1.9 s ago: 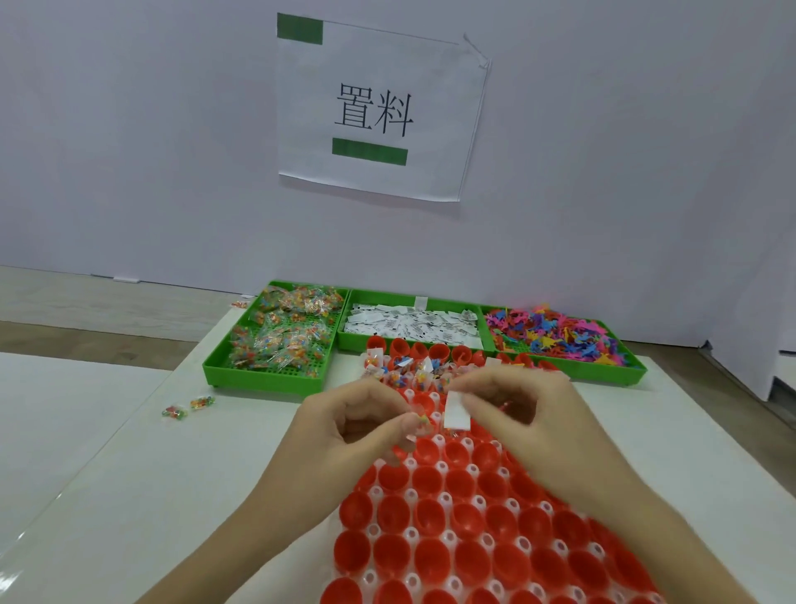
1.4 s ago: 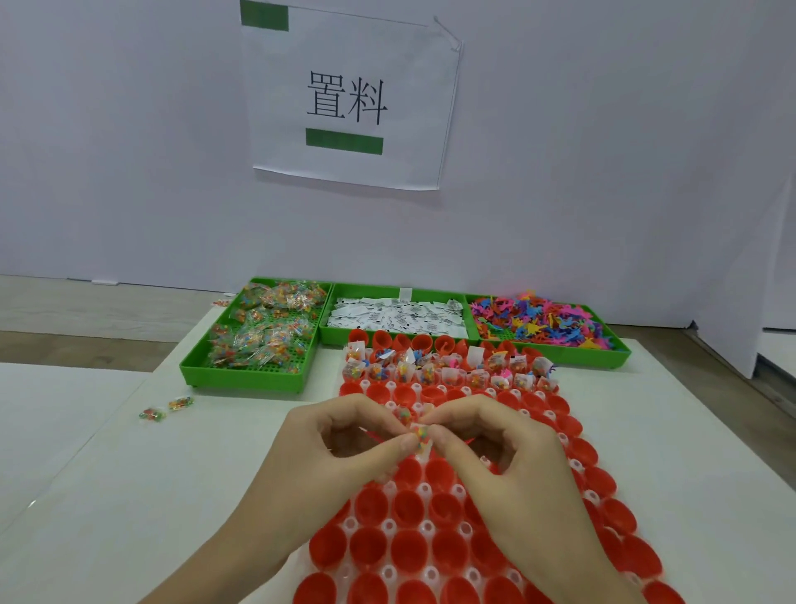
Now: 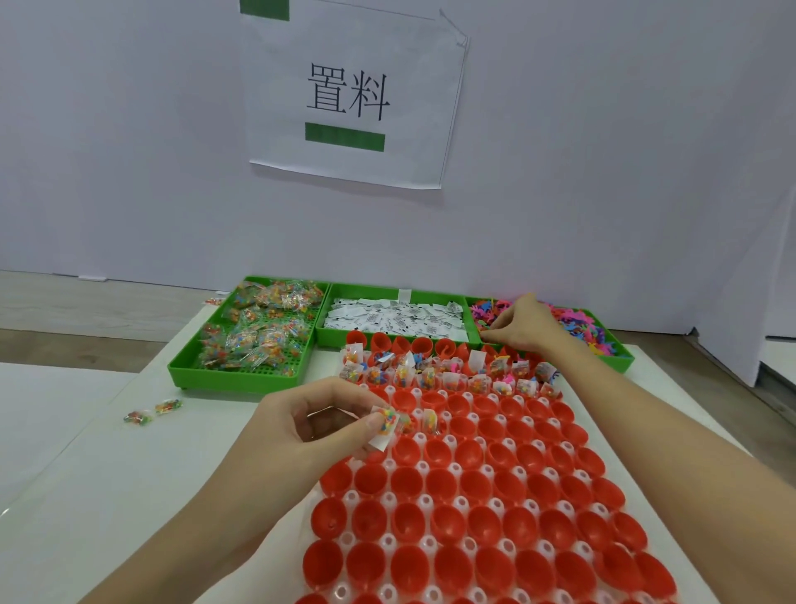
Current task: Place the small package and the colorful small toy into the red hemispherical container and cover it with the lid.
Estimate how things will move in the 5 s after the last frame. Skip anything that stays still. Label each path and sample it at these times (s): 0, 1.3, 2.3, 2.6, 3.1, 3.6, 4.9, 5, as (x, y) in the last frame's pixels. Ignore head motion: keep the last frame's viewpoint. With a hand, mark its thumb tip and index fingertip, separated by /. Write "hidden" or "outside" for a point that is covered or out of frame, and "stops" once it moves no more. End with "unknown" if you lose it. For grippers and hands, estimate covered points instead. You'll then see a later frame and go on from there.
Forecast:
small clear candy packet: (387, 418) (423, 461) (474, 406) (467, 417) (471, 422) (462, 422) stops
folded white paper slip: (383, 435) (419, 466) hidden hidden hidden hidden hidden hidden
left hand: (377, 420)/(379, 413) (421, 470)/(411, 448) (476, 410)/(471, 403) (475, 422)/(466, 412) (471, 421)/(471, 420) (462, 409)/(467, 410) (270, 321)/(281, 314) (269, 345)/(274, 313)
right hand: (478, 333)/(489, 334) (436, 460)/(430, 444) (475, 410)/(476, 405) (469, 417)/(469, 414) (472, 410)/(467, 421) (462, 416)/(465, 418) (506, 373)/(489, 395) (503, 376)/(488, 398)

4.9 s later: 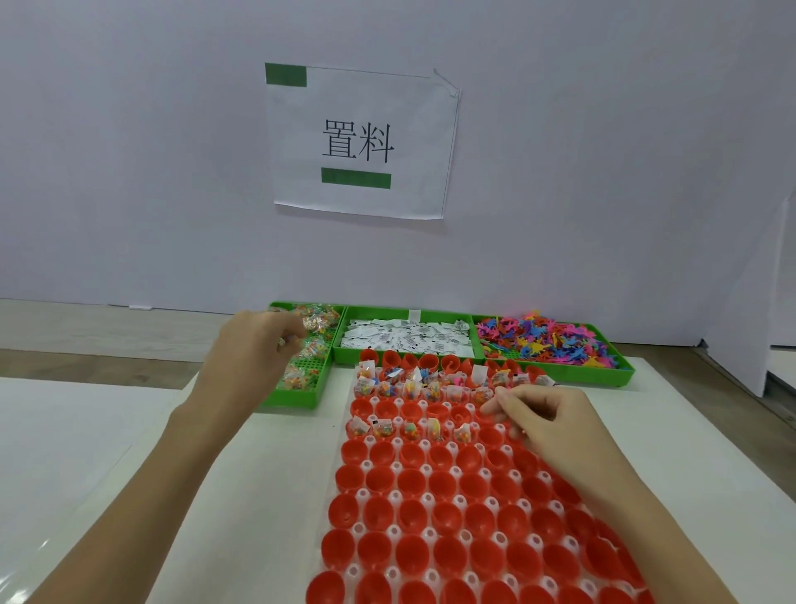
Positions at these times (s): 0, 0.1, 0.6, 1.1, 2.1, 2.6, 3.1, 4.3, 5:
small clear candy packet: hidden hidden (355, 395) (364, 397) (362, 402) (387, 419) (403, 443) (388, 430) (385, 424)
folded white paper slip: hidden hidden hidden hidden (457, 326) (423, 400) (421, 445) (386, 436) (384, 430)
left hand: (292, 342)/(302, 335) (292, 363)/(296, 335) (371, 407)/(362, 393) (359, 401)/(371, 386) (365, 409)/(374, 391) (388, 423)/(386, 411) (411, 457)/(408, 426) (398, 437)/(390, 430) (392, 434)/(392, 421)
right hand: (497, 384)/(481, 403) (495, 386)/(481, 406) (491, 381)/(478, 404) (449, 336)/(443, 337) (462, 337)/(461, 333) (427, 391)/(410, 387) (424, 429)/(412, 429) (523, 347)/(497, 347) (504, 319)/(502, 323)

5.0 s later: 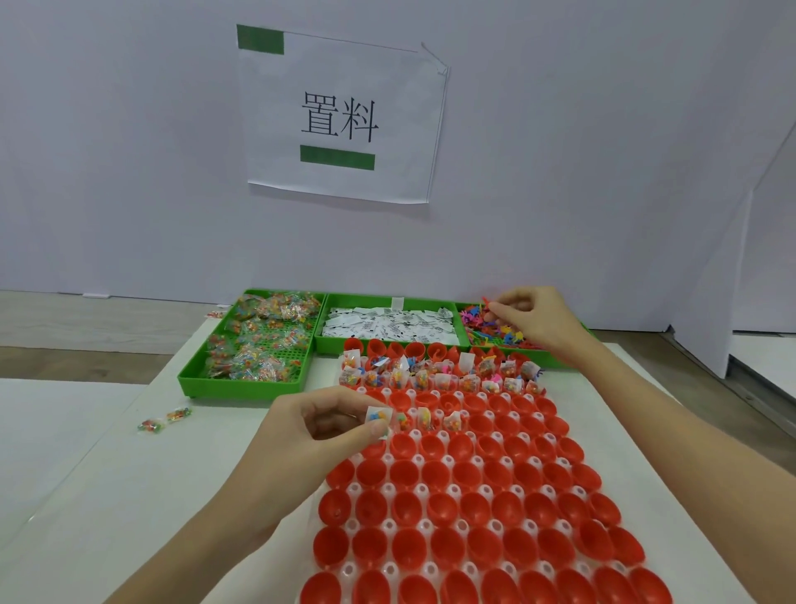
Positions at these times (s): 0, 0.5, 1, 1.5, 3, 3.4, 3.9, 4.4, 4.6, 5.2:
small clear candy packet: (381, 416) (418, 442) (422, 441) (482, 380) (487, 421) (490, 422) (483, 421) stops
folded white paper slip: (378, 422) (415, 445) (418, 452) (478, 387) hidden hidden hidden hidden hidden hidden
left hand: (387, 425)/(386, 412) (425, 452)/(409, 438) (425, 455)/(405, 430) (481, 379)/(476, 373) (489, 414)/(497, 412) (489, 419)/(488, 417) (343, 350)/(350, 329) (283, 374)/(287, 374) (284, 361)/(289, 347) (367, 395)/(370, 381)
right hand: (492, 306)/(489, 310) (425, 437)/(413, 435) (434, 456)/(420, 439) (484, 392)/(479, 374) (494, 417)/(484, 419) (485, 418)/(489, 420) (525, 374)/(515, 390) (521, 378)/(511, 394) (520, 379)/(510, 394) (457, 320)/(448, 323)

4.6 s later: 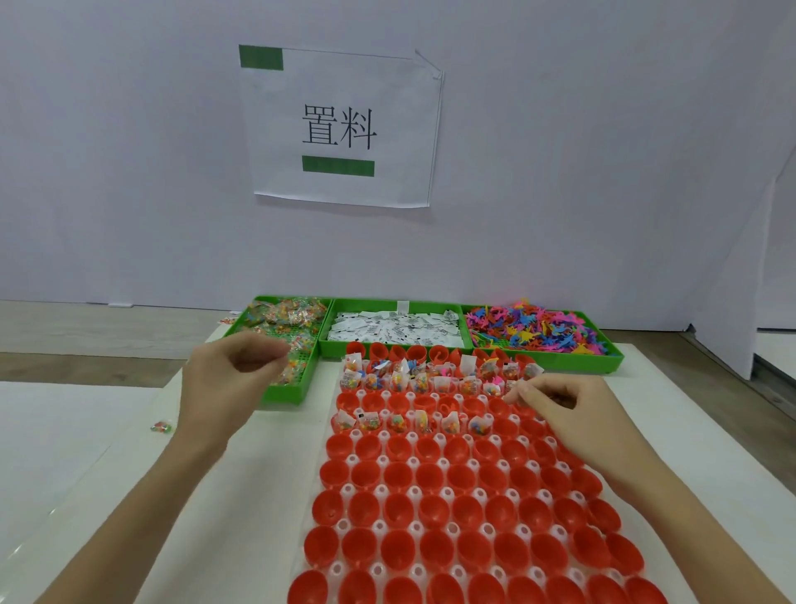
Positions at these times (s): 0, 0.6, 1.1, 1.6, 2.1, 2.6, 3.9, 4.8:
small clear candy packet: hidden (364, 406) (364, 408) (384, 420) (412, 434) (400, 421) (377, 411) (437, 428)
folded white paper slip: hidden hidden hidden (437, 339) (420, 430) (403, 422) (377, 421) (432, 421)
small pink plastic toy: hidden hidden hidden hidden hidden hidden (485, 317) (437, 410)
left hand: (283, 365)/(287, 351) (358, 397)/(362, 384) (359, 403)/(361, 396) (378, 416)/(376, 388) (407, 441)/(398, 403) (402, 435)/(390, 422) (372, 411)/(374, 398) (430, 430)/(422, 380)
right hand: (516, 381)/(504, 396) (455, 322)/(447, 326) (425, 344)/(431, 341) (437, 333)/(435, 331) (423, 435)/(420, 431) (424, 424)/(419, 388) (486, 323)/(488, 321) (444, 426)/(437, 416)

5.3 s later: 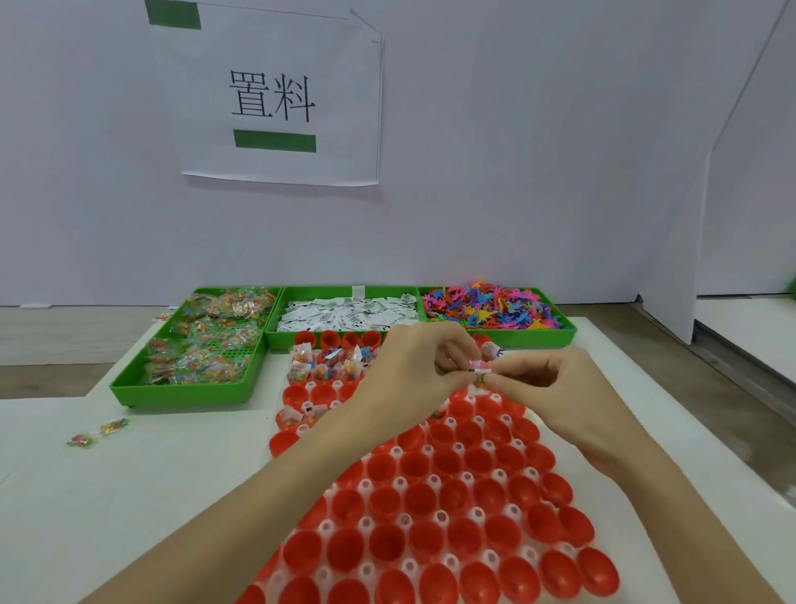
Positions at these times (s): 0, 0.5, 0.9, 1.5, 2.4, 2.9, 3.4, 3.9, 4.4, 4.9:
small clear candy packet: (480, 376) (459, 397) (462, 403) stops
small clear candy packet: hidden hidden hidden hidden hidden hidden (200, 377) (267, 407) (260, 412) (266, 410)
small pink plastic toy: (480, 365) (462, 388) (465, 394) (463, 391) (457, 398) stops
left hand: (473, 376)/(475, 356) (458, 394)/(466, 374) (459, 387)/(467, 375) (459, 391)/(470, 371) (317, 327)/(321, 332) (240, 365)/(224, 380) (223, 391)/(229, 383) (269, 415)/(266, 403) (261, 414)/(249, 410) (266, 420)/(255, 409)
right hand: (486, 380)/(482, 371) (461, 408)/(470, 395) (459, 409)/(475, 408) (463, 407)/(463, 407) (452, 410)/(460, 416) (476, 366)/(475, 398) (480, 363)/(477, 396) (401, 333)/(389, 332) (385, 326)/(387, 318) (371, 294)/(383, 298)

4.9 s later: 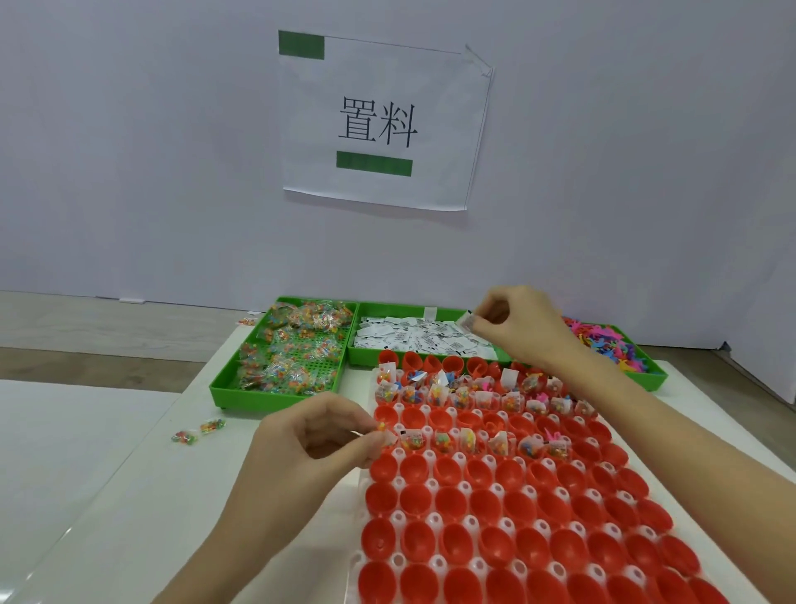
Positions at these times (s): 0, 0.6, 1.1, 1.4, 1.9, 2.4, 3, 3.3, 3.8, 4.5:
small clear candy packet: (384, 432) (460, 502) (457, 512) (448, 500) (446, 500) (440, 484) (519, 469) (578, 417) (605, 431) (596, 448)
folded white paper slip: (468, 321) (462, 493) (458, 518) (449, 508) (447, 506) (445, 490) (525, 476) (581, 422) hidden hidden
small blue plastic toy: hidden hidden hidden hidden hidden (565, 336) (544, 447) (587, 421) hidden hidden
left hand: (385, 443)/(372, 430) (459, 514)/(447, 494) (458, 523)/(454, 495) (451, 518)/(448, 492) (446, 522)/(442, 493) (442, 507)/(433, 481) (524, 493)/(515, 468) (580, 426)/(571, 411) (605, 436)/(597, 427) (597, 441)/(596, 438)
right hand: (465, 320)/(477, 325) (469, 492)/(463, 495) (519, 366)/(513, 376) (570, 335)/(553, 343) (558, 344)/(552, 346) (568, 333)/(561, 337) (551, 441)/(538, 436) (595, 420)/(586, 411) (610, 430)/(607, 430) (598, 443)/(588, 443)

